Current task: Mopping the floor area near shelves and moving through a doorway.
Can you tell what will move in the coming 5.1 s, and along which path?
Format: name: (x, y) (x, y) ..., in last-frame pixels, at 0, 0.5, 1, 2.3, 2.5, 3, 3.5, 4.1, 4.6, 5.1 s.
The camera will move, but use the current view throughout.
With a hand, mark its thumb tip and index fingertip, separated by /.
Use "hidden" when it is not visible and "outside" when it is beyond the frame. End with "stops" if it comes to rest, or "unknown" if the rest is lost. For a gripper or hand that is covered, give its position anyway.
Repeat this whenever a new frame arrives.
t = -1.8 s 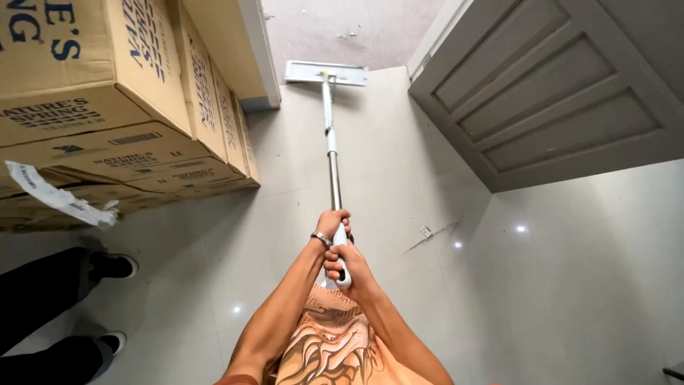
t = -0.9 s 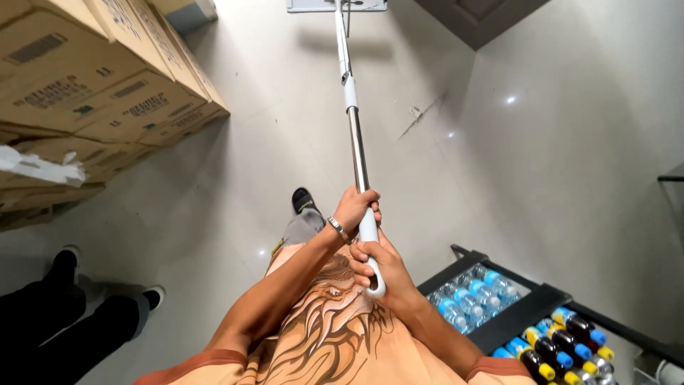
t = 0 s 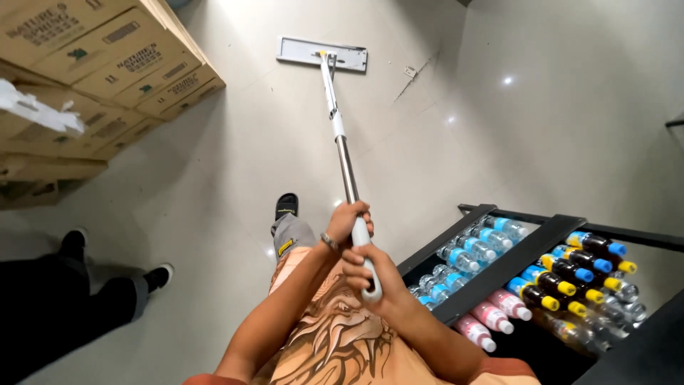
flat mop with white and steel handle: (338, 126) (311, 96) (288, 230) (397, 133) (430, 116) (487, 81) (495, 42) outside outside outside
left hand: (368, 206)/(367, 211) (323, 160)/(320, 168) (291, 294)/(281, 298) (385, 200)/(383, 204) (426, 187)/(422, 189) (502, 157)/(496, 159) (524, 117)/(520, 120) (645, 27)/(646, 34) outside outside
right hand: (355, 248)/(363, 260) (295, 214)/(299, 200) outside/(242, 350) (347, 239)/(366, 223) (399, 226)/(412, 208) (524, 204)/(519, 174) (563, 156)/(554, 129) outside outside outside

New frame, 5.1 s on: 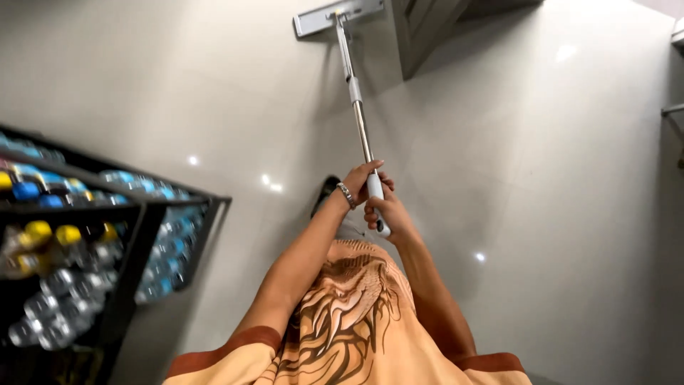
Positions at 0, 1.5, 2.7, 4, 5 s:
flat mop with white and steel handle: (355, 91) (445, 275) (432, 81) outside outside
left hand: (380, 160)/(377, 169) (478, 338)/(480, 345) (463, 150)/(464, 155) outside outside
right hand: (368, 204)/(367, 185) outside/(484, 379) (481, 169)/(488, 177) outside outside

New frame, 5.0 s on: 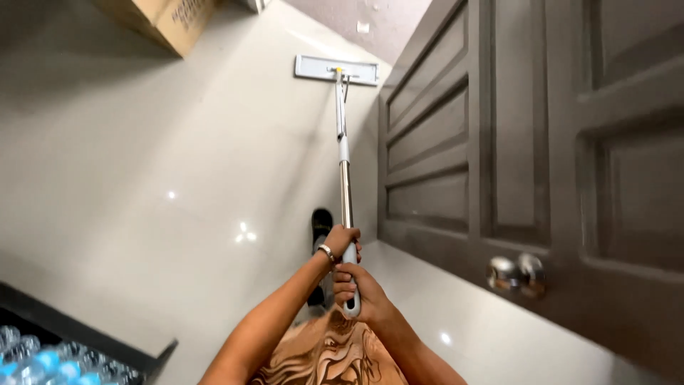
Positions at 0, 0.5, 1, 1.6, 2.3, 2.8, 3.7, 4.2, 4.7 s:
flat mop with white and steel handle: (343, 150) (350, 58) (317, 150) (253, 275) outside (182, 305) (105, 260) (114, 136) (101, 98)
left hand: (358, 231)/(356, 237) (360, 130)/(360, 134) (335, 227)/(331, 229) (291, 356)/(287, 355) outside (250, 338)/(253, 346) (168, 323)/(170, 325) (153, 214)/(160, 218) (142, 181)/(148, 188)
right hand: (341, 265)/(348, 272) (344, 145)/(351, 152) (313, 262)/(320, 271) outside outside outside outside (91, 249)/(99, 260) (75, 210)/(79, 222)

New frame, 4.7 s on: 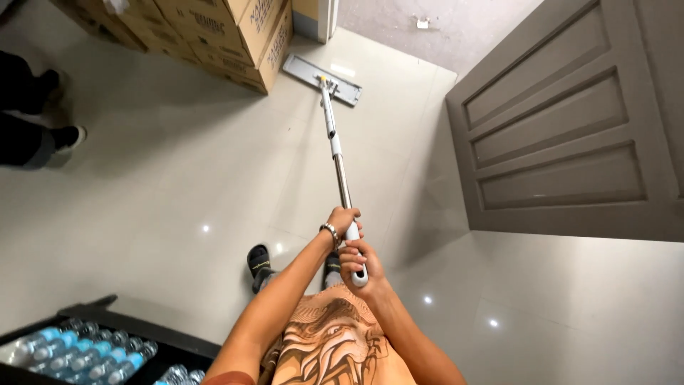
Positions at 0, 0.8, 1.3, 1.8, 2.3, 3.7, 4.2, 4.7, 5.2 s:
flat mop with white and steel handle: (336, 147) (246, 106) (233, 69) (199, 82) (276, 49) (346, 64) (345, 67) (303, 154) (389, 98)
left hand: (358, 212)/(357, 217) (248, 182)/(247, 188) (224, 150)/(215, 156) (170, 161)/(168, 163) (250, 121)/(247, 123) (325, 142)/(322, 144) (324, 162)/(323, 161) (279, 248)/(278, 248) (377, 176)/(374, 180)
right hand: (350, 243)/(359, 252) (199, 196)/(199, 204) (157, 153)/(160, 162) (103, 158)/(101, 168) (205, 112)/(206, 119) (290, 135)/(294, 140) (280, 160)/(287, 162) (223, 260)/(231, 258) (352, 185)/(357, 185)

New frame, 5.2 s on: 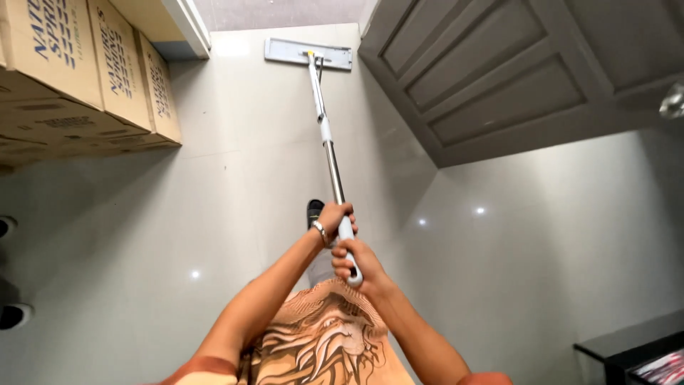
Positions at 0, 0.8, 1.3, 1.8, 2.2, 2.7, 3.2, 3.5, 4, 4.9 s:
flat mop with white and steel handle: (325, 132) (360, 173) (428, 305) outside outside outside outside (679, 344) (659, 374) (612, 286)
left hand: (352, 209)/(351, 213) (393, 230)/(391, 237) (465, 315)/(464, 321) (528, 371)/(533, 374) outside outside outside outside outside (586, 338)/(583, 340)
right hand: (339, 245)/(343, 240) (403, 287)/(403, 281) (505, 374)/(497, 363) outside outside outside outside outside outside (613, 384)/(611, 379)

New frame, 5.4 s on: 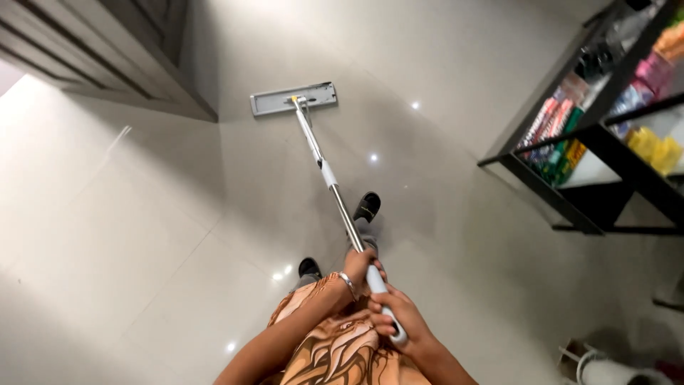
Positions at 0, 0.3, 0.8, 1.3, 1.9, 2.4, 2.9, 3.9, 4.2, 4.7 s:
flat mop with white and steel handle: (328, 174) (366, 165) (381, 43) (389, 88) (420, 153) (466, 48) (461, 30) (380, 191) (392, 204) (417, 228)
left hand: (376, 251)/(374, 254) (392, 252)/(390, 252) (395, 112)/(393, 117) (404, 167)/(399, 173) (418, 247)/(411, 248) (455, 114)/(450, 123) (447, 92)/(452, 98) (286, 248)/(319, 262) (312, 247)/(340, 263) (378, 276)/(406, 291)
right hand: (376, 296)/(370, 283) (388, 291)/(383, 278) (392, 127)/(394, 135) (404, 188)/(399, 184) (420, 271)/(410, 266) (462, 117)/(454, 121) (436, 117)/(430, 127) (315, 248)/(313, 240) (325, 245)/(321, 236) (380, 270)/(379, 263)

